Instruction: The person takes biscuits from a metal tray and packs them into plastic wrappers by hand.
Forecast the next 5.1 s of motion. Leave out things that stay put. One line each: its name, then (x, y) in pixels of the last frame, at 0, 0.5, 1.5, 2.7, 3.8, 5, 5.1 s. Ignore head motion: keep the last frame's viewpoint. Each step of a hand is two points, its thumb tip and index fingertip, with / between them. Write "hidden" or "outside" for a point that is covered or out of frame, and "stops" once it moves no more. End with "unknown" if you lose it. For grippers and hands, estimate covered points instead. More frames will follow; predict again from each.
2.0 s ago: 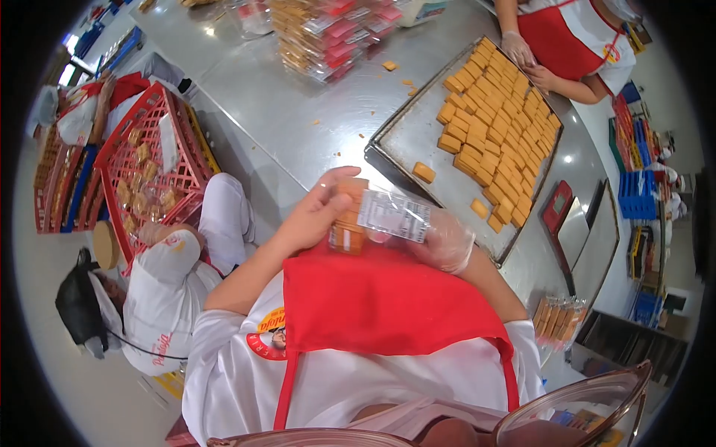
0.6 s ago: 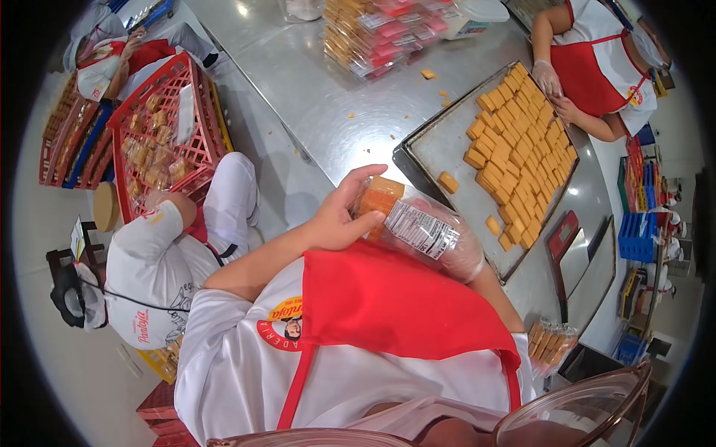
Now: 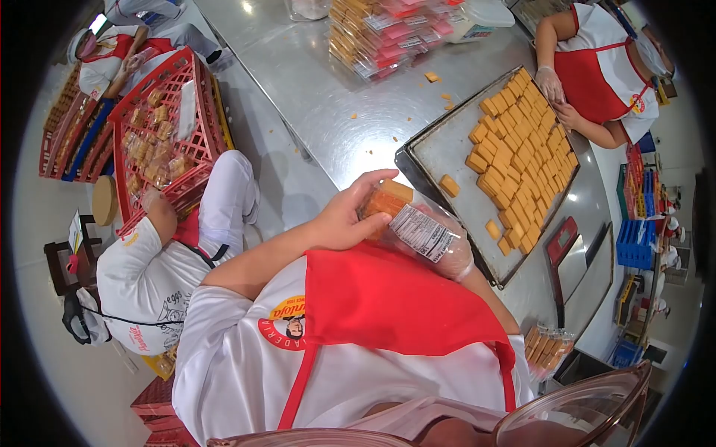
clear labeled biscuit wrapper: (408, 220) (406, 221) (398, 204) (325, 185) (315, 166) (320, 166) (322, 167)
stack of golden biscuits: (505, 244) (505, 244) (505, 244) (505, 244) (520, 231) (495, 237) (504, 231)
left hand: (388, 221)/(395, 174) (394, 234)/(405, 177) (389, 209)/(377, 149) (318, 161)/(343, 152) (307, 160)/(329, 137) stops
right hand: (419, 216)/(406, 211) (417, 203)/(401, 208) (438, 220)/(405, 202) (522, 250)/(525, 242) (521, 243)/(528, 236) (494, 243)/(504, 228) (504, 237)/(518, 224)

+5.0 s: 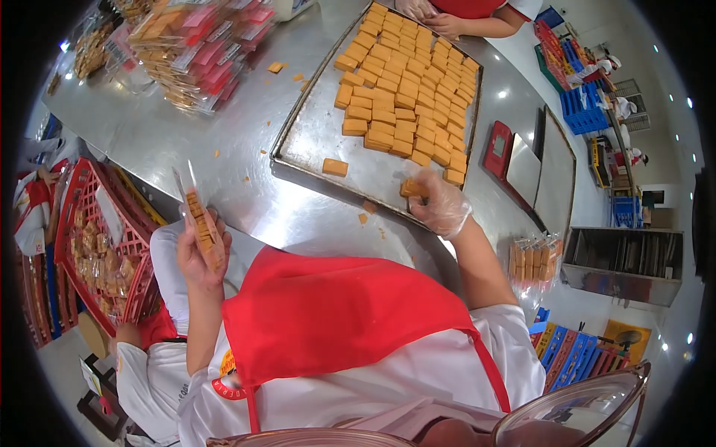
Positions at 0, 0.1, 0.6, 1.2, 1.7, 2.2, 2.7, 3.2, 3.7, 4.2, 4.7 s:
clear labeled biscuit wrapper: (202, 227) (204, 226) (218, 223) (255, 208) (261, 232) (266, 221) (243, 199) (209, 197) (204, 177) (204, 183) (196, 192)
stack of golden biscuits: (415, 188) (422, 177) (421, 171) (373, 176) (330, 216) (312, 212) hidden hidden hidden hidden hidden
stack of golden biscuits: hidden hidden hidden hidden hidden hidden hidden hidden (393, 177) (372, 165) (338, 162)
left hand: (189, 230)/(196, 197) (189, 231)/(197, 197) (203, 224)/(215, 194) (253, 234)/(196, 183) (251, 253)/(201, 192) (259, 236)/(252, 199) (207, 197)/(225, 169) (187, 213)/(199, 181) (187, 192)/(198, 159) (189, 194)/(200, 163) (179, 199)/(188, 165)
right hand: (415, 196)/(417, 176) (422, 185)/(430, 164) (414, 184)/(430, 161) (362, 200)/(380, 154) (337, 245)/(315, 206) (329, 242)/(296, 234) (271, 242)/(245, 217) (332, 201)/(328, 186) (399, 183)/(401, 175) (378, 178)/(383, 161) (346, 175)/(342, 152)

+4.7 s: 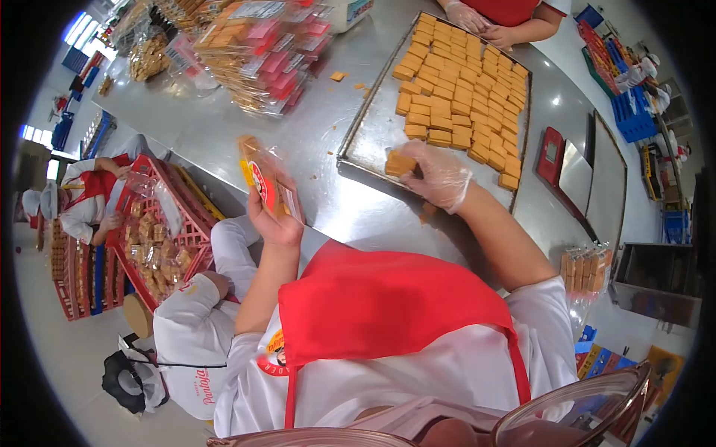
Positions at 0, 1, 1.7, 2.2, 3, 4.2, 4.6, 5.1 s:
clear labeled biscuit wrapper: (266, 184) (266, 174) (316, 177) (330, 172) (365, 238) (338, 236) (352, 239) (354, 236)
stack of golden biscuits: (399, 163) (444, 138) (387, 149) (359, 144) hidden hidden hidden hidden
single golden biscuit: (393, 169) (393, 169) hidden hidden hidden (426, 173) (379, 231) (387, 225)
left hand: (249, 190)/(259, 161) (247, 188)/(258, 158) (306, 199)/(306, 164) (313, 196)/(321, 161) (341, 250)/(340, 201) (319, 254)/(312, 226) (338, 252)/(335, 225) (344, 246)/(337, 219)
right hand: (407, 176)/(404, 154) (434, 156)/(447, 126) (380, 177)/(391, 133) (387, 160)/(379, 139) (385, 225)/(372, 215) (438, 172)/(432, 159) (403, 233)/(399, 224) (403, 231)/(400, 220)

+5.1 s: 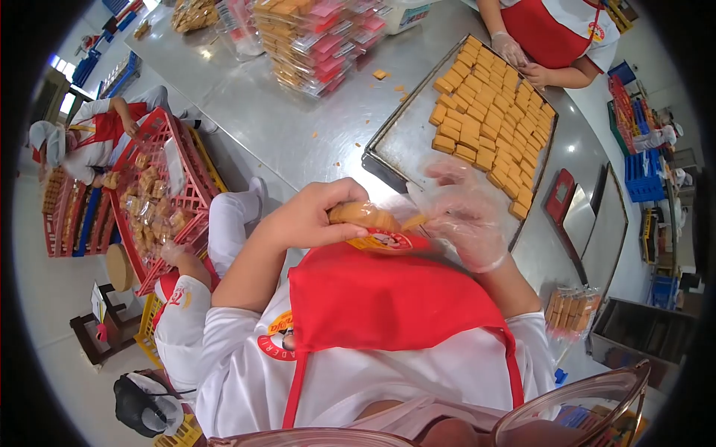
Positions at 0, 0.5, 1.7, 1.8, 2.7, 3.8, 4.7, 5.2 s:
clear labeled biscuit wrapper: (375, 227) (376, 232) (393, 234) (395, 234) (389, 229) (370, 225) (371, 192) (369, 201)
left hand: (363, 234)/(361, 207) (364, 240)/(365, 213) (377, 248)/(381, 215) (377, 245)/(379, 211) (377, 235)/(381, 212) (367, 219)/(372, 197) (354, 208)/(340, 144) (304, 164)/(369, 168)
right hand: (427, 230)/(429, 218) (421, 229)/(421, 219) (419, 210)/(424, 200) (424, 209)/(421, 205) (418, 219)/(417, 213) (395, 235)/(384, 203) (422, 176)/(403, 159) (400, 240)/(391, 223)

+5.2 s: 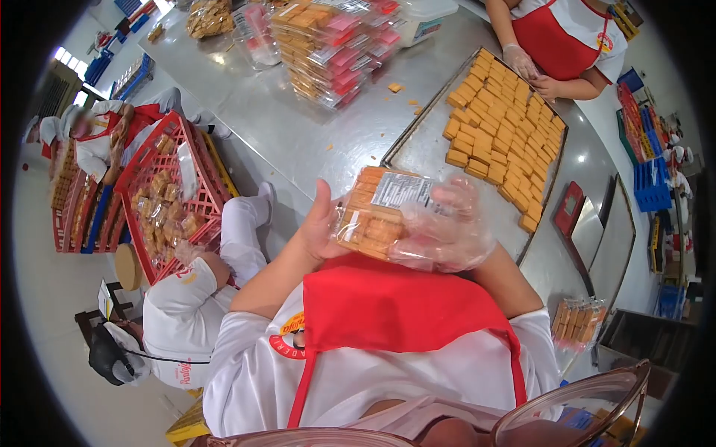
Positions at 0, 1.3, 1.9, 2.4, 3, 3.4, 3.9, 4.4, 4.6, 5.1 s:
clear labeled biscuit wrapper: (386, 215) (386, 210) (421, 186) (421, 179) (425, 187) (426, 185) (426, 191) (427, 188) (435, 191) (428, 191)
left hand: (323, 177)/(385, 182) (356, 191)/(355, 156) (408, 195)/(365, 100) (427, 178)/(377, 82) (428, 190)/(394, 114) (431, 200)/(395, 131) (436, 181)/(390, 108) (446, 198)/(399, 122) (420, 184)/(393, 127) (390, 172)/(371, 118)
right hand: (415, 253)/(408, 237) (427, 196)/(414, 184) (499, 169)/(505, 123) (552, 174)/(521, 139) (479, 156)/(467, 129) (486, 168)/(480, 135) (484, 162)/(469, 141) (463, 180)/(467, 142) (464, 168)/(477, 141) (535, 162)/(474, 126)

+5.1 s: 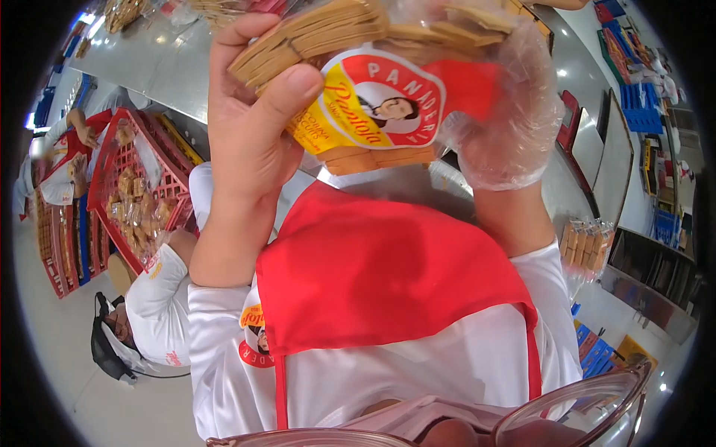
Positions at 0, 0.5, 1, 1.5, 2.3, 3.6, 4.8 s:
clear labeled biscuit wrapper: (369, 95) (390, 135) (412, 172) (399, 172) (376, 183) (381, 183) (375, 182)
small bunch of thin biscuits: (475, 22) (478, 6) (405, 56) (379, 63) (353, 84) (358, 90) (346, 93)
left hand: (298, 81)/(265, 19) (346, 106)/(340, 68) (385, 150)/(385, 127) (302, 105)/(303, 89) (309, 95)/(313, 77) (263, 53)/(247, 31) (307, 75)/(292, 72)
right hand: (551, 31)/outside (522, 16)/outside (437, 47)/(394, 42) (410, 54)/(360, 70) (373, 50)/(328, 91) (379, 65)/(347, 78) (361, 85)/(334, 83)

